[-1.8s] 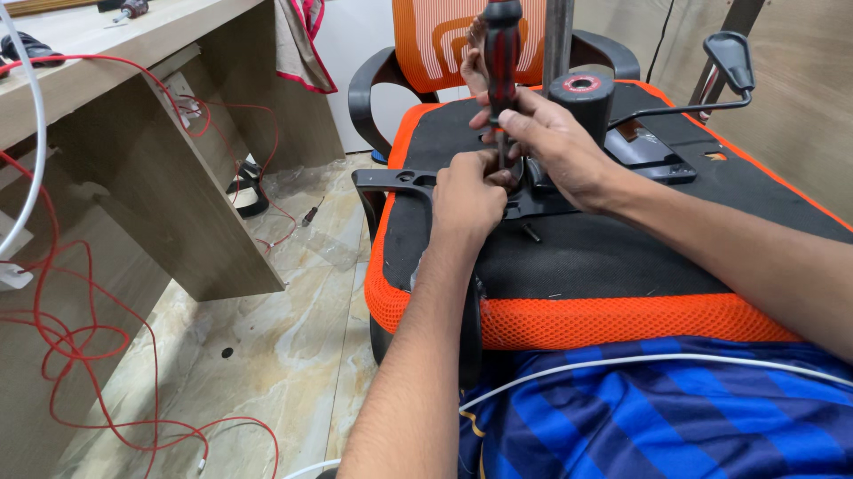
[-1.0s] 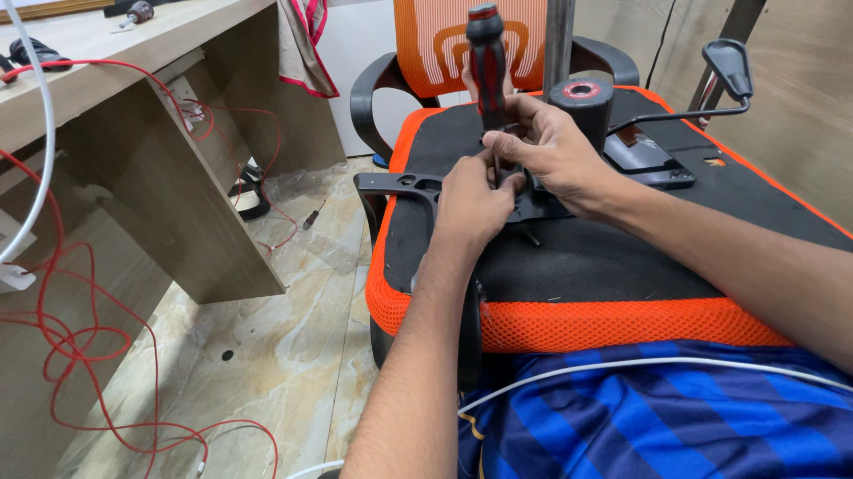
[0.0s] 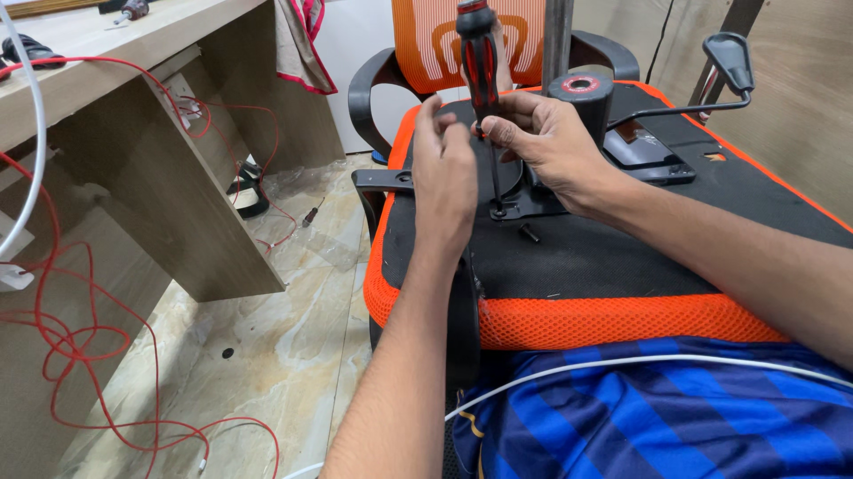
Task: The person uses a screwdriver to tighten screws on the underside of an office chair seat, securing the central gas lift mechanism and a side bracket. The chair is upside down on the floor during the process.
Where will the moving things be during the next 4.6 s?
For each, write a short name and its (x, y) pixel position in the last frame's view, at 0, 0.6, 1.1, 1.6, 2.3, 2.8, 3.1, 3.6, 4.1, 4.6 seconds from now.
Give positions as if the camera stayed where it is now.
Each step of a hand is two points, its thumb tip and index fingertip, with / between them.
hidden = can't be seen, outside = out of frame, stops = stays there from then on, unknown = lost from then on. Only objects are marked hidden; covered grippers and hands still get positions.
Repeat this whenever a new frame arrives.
red and black screwdriver: (484, 90) (521, 49) (497, 42) (510, 71) (513, 58) (508, 69) (522, 67) (493, 75) (489, 77) (507, 73)
left hand: (455, 119)/(436, 97) (552, 18)/(523, 18) (520, 22)/(499, 41) (540, 26)/(537, 45) (548, 45)/(538, 60) (526, 72)/(505, 88) (534, 69)/(527, 84) (512, 68)/(494, 66) (520, 69)/(517, 86) (524, 53)/(511, 34)
right hand: (485, 123)/(474, 111) (506, 120)/(499, 133) (494, 152)/(495, 132) (501, 130)/(486, 127) (504, 153)/(489, 159) (500, 183)/(490, 166) (495, 171)/(485, 176) (496, 189)/(490, 183) (495, 173)/(484, 185) (506, 170)/(500, 179)

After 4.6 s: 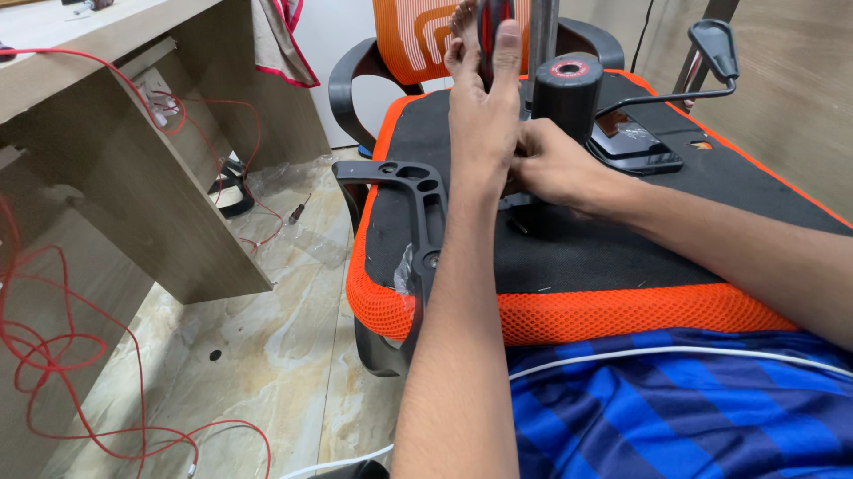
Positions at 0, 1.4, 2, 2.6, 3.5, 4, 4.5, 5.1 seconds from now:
red and black screwdriver: (490, 60) (683, 50) (683, 44) (685, 40) (690, 47) (687, 42) (654, 45) (679, 44)
left hand: (507, 38)/(494, 19) (620, 164)/(626, 156) (618, 167)/(629, 163) (617, 168)/(627, 165) (650, 156)/(649, 143) stops
right hand: (492, 161)/(486, 171) (696, 19)/(671, 38) (706, 8)/(663, 47) (700, 5)/(668, 16) outside/(670, 55) outside/(670, 43) (634, 64)/(636, 48) (690, 46)/(674, 29)

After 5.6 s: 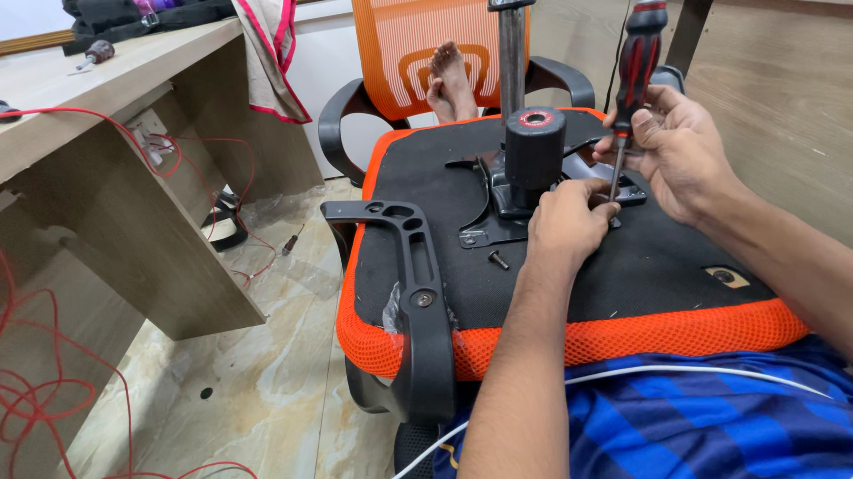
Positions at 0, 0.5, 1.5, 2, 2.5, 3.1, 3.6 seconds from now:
red and black screwdriver: (630, 98) (632, 98) (626, 95) (626, 100) (608, 104) (626, 96) (628, 96)
right hand: (635, 108)/(622, 93) (623, 113)/(619, 101) (622, 113)/(618, 93) (642, 112)/(614, 98) (624, 118)/(602, 114) (618, 116)/(607, 109) (613, 120)/(603, 116)

